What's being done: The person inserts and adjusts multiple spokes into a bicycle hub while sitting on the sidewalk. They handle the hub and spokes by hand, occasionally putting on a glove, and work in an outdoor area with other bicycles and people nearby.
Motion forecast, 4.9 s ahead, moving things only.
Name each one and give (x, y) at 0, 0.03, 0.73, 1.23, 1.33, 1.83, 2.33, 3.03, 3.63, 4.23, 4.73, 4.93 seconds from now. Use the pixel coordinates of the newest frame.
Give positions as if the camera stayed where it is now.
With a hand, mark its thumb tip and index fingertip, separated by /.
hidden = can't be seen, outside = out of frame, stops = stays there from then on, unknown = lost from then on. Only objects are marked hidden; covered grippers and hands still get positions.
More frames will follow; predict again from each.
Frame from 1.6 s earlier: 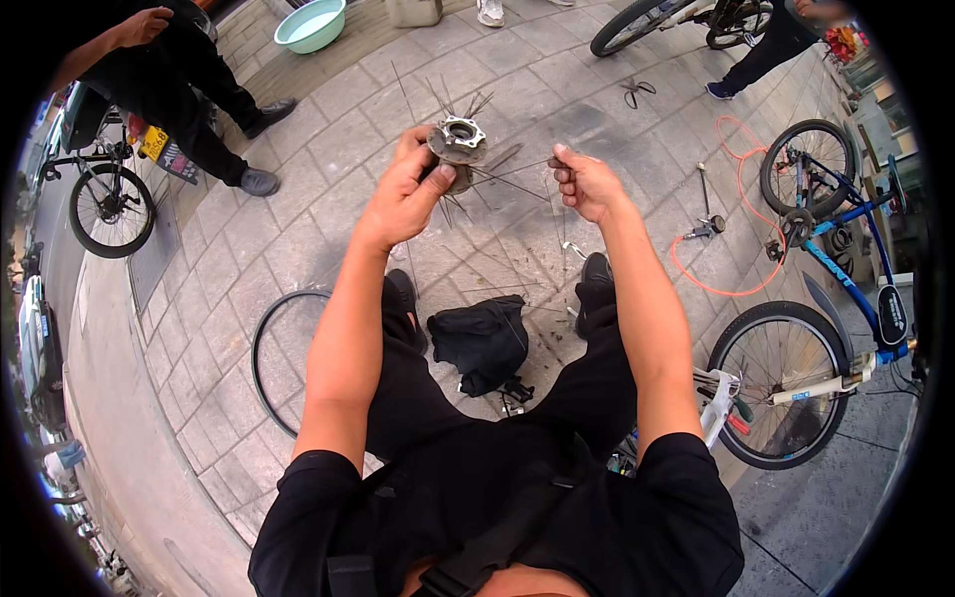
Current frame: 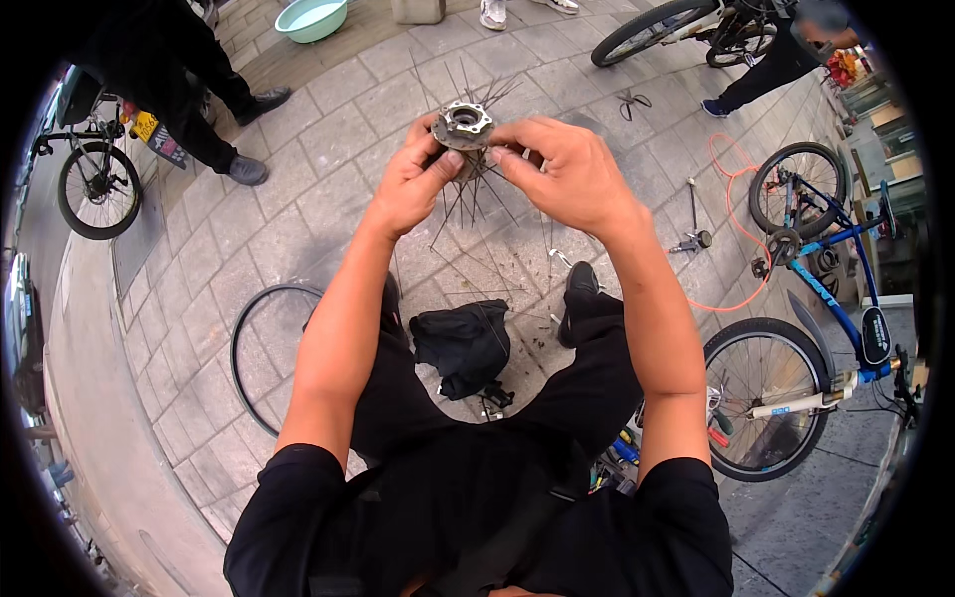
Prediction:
metal bicycle hub with spokes: (464, 136) (461, 135) (451, 147) (457, 123) (452, 123) (445, 128) (378, 138) (413, 154) (431, 157) (439, 154) (464, 154) (447, 151)
left hand: (460, 157)/(471, 136) (459, 157)/(470, 136) (448, 180)/(464, 142) (466, 153)/(465, 115) (465, 158)/(464, 124) (460, 151)/(450, 119) (397, 169)/(396, 119) (422, 188)/(432, 140) (444, 189)/(445, 147) (454, 183)/(447, 152) (468, 182)/(470, 157) (453, 169)/(454, 145)
right hand: (508, 153)/(502, 141) (510, 152)/(504, 139) (509, 103)/(516, 124) (482, 218)/(491, 217) (460, 207)/(468, 211) (453, 240)/(465, 252) (619, 239)/(628, 242) (464, 156)/(462, 127) (496, 140)/(498, 119) (534, 141)/(527, 150) (481, 103)/(504, 122) (479, 147)/(496, 152)

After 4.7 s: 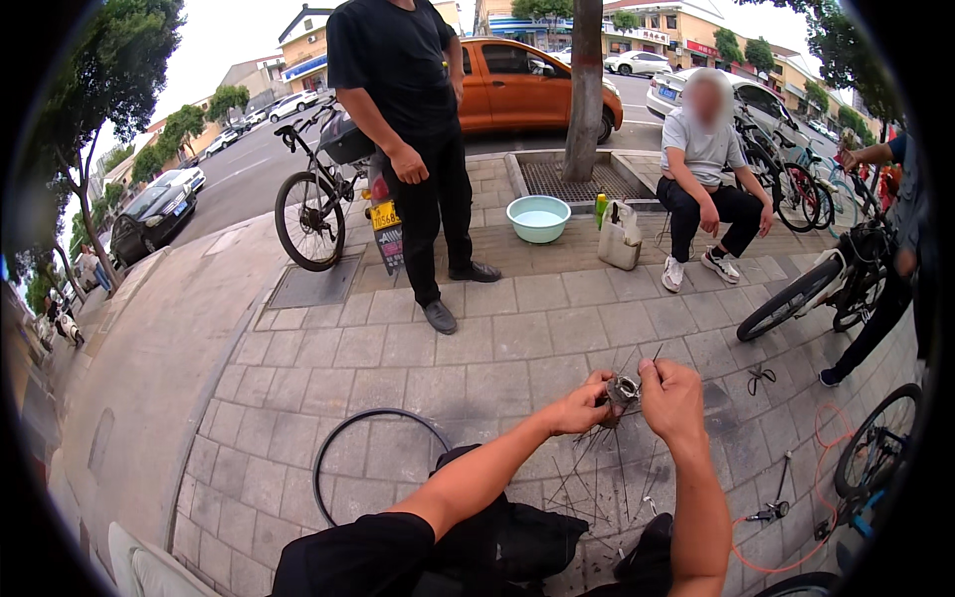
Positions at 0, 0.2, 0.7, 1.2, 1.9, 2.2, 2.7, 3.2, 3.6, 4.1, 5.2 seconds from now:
metal bicycle hub with spokes: (622, 393) (612, 386) (602, 380) (607, 389) (615, 409) (609, 390) (609, 392) (614, 399) (627, 412) (624, 394) (619, 381)
left hand: (617, 413)/(625, 396) (612, 400)/(618, 383) (604, 391)/(617, 374) (601, 403)/(619, 387) (617, 426)/(623, 411) (612, 408)/(620, 391) (619, 410)/(623, 396) (616, 422)/(630, 387) (627, 430)/(637, 408) (628, 402)/(641, 392) (625, 384)/(636, 375)
right hand: (651, 362)/(659, 378) (638, 390)/(646, 397) (680, 400)/(674, 405) (639, 402)/(634, 416) (665, 409)/(667, 400) (658, 410)/(661, 402) (640, 397)/(652, 387) (641, 396)/(640, 403) (675, 410)/(673, 413) (660, 380)/(661, 370) (610, 441)/(617, 432)

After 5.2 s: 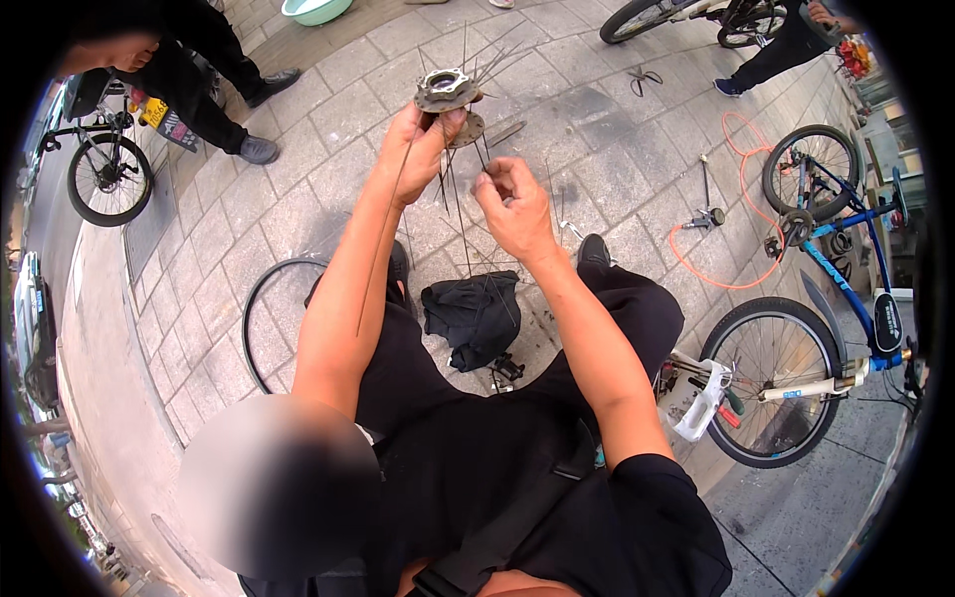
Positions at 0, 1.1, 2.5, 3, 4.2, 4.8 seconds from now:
metal bicycle hub with spokes: (451, 104) (469, 118) (426, 97) stops
left hand: (461, 106)/(474, 89) (476, 140)/(483, 133) (422, 99)/(443, 81) (436, 106)/(454, 97) (442, 110)/(452, 93) (433, 105)/(449, 91)
right hand: (482, 182)/(486, 168) (494, 123)/(502, 117) (464, 165)/(468, 151) (470, 135)/(475, 121) (484, 178)/(490, 163) (453, 178)/(455, 164)

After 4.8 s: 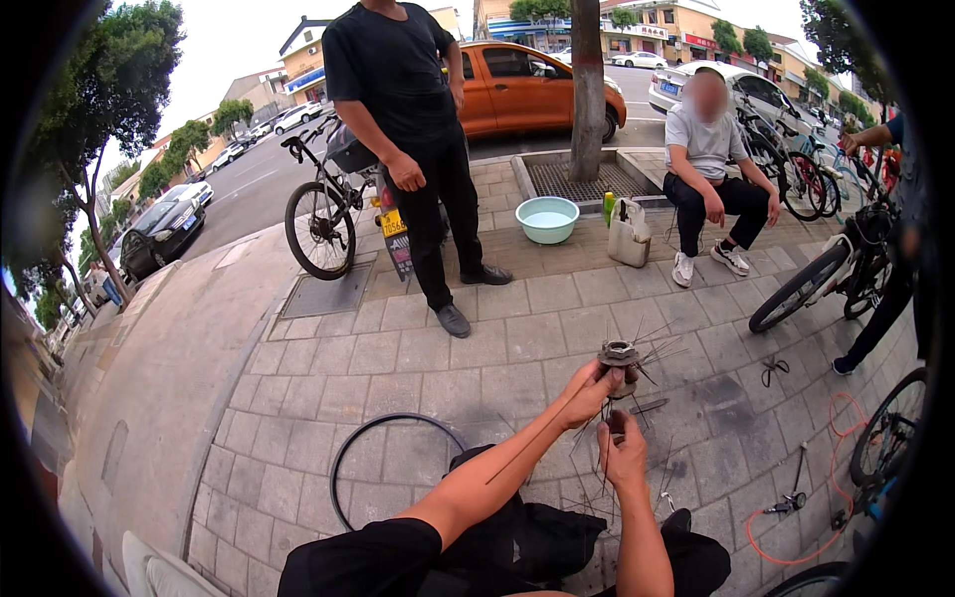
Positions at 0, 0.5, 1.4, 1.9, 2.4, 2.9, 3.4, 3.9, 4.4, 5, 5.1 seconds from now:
metal bicycle hub with spokes: (619, 366) (616, 362) (609, 353) (617, 361) (623, 378) (608, 353) (620, 365) (643, 382) (649, 410) (664, 440) (655, 438)
bunch of thin metal spokes: hidden hidden hidden hidden hidden hidden hidden hidden (678, 375) (759, 354) (736, 384)
left hand: (621, 370)/(631, 362) (618, 365)/(629, 357) (608, 356)/(618, 342) (610, 363)/(625, 351) (627, 381)/(638, 367) (604, 346)/(617, 341) (622, 365)/(627, 348) (645, 380)/(652, 373) (649, 427)/(659, 403) (655, 461)/(673, 426) (652, 459)/(667, 425)
right hand: (606, 426)/(611, 416) (604, 426)/(603, 422) (614, 428)/(608, 430) (623, 420)/(612, 424) (620, 412)/(612, 421) (626, 449)/(622, 449) (630, 445)/(621, 448) (638, 419)/(629, 419) (690, 375)/(691, 375) (809, 269)/(794, 266) (736, 314)/(730, 318)

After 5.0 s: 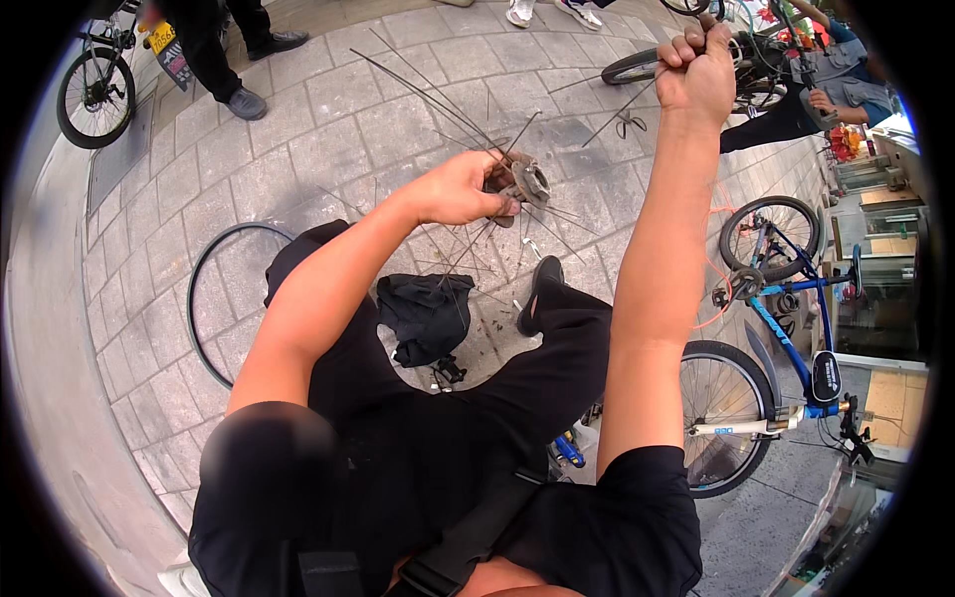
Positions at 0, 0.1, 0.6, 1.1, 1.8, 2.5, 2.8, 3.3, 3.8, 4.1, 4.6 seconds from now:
metal bicycle hub with spokes: (521, 184) (508, 181) (498, 171) (466, 124) (464, 109) (482, 135) (491, 151) (483, 136) (483, 172) (496, 192) (472, 188)
bunch of thin metal spokes: (642, 94) (618, 120) (627, 107) (516, 255) hidden hidden hidden hidden hidden hidden hidden
left hand: (516, 211)/(529, 165) (510, 209)/(520, 165) (492, 190)/(511, 144) (464, 143)/(464, 102) (473, 118)/(459, 85) (474, 151)/(479, 120) (479, 166)/(489, 133) (481, 152)/(483, 111) (474, 186)/(483, 166) (485, 202)/(496, 180) (494, 200)/(503, 185)
right hand: (721, 29)/(699, 16) (619, 35)/(605, 42) (671, 3)/(647, 17) (539, 198)/(535, 198) (443, 241)/(438, 231) (500, 168)/(518, 153) (523, 135)/(516, 139) (549, 180)/(554, 177) (460, 136)/(459, 106) (477, 146)/(448, 131) (452, 206)/(452, 174)

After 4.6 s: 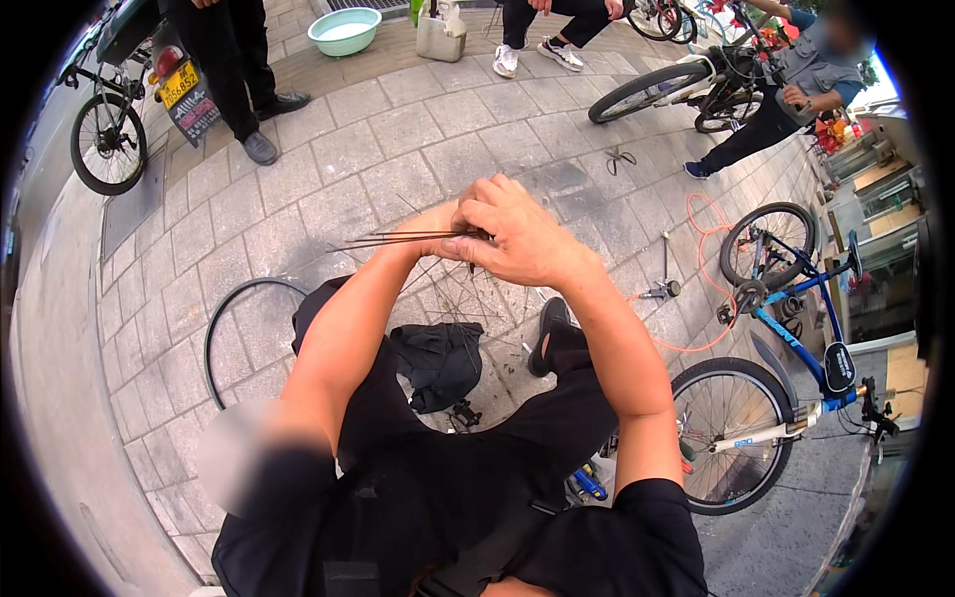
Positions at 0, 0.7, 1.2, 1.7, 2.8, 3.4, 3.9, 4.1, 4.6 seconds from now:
metal bicycle hub with spokes: (477, 236) (520, 236) (497, 230) (494, 201) (487, 190) (475, 166) (467, 159) (459, 154) (480, 178)
left hand: (498, 246)/(505, 232) (503, 231)/(495, 208) (495, 211)/(508, 214) (497, 201)/(502, 196) (490, 195)/(492, 183) (477, 167)/(481, 162) (463, 156)/(470, 153) (457, 150)/(465, 145) (481, 179)/(481, 179)
right hand: (460, 252)/(458, 224) (528, 147)/(526, 171) (486, 164)/(485, 178) (512, 155)/(521, 165) (519, 178)/(520, 160) (507, 193)/(511, 177) (511, 184)/(512, 158) (522, 222)/(518, 212) (495, 189)/(509, 178)

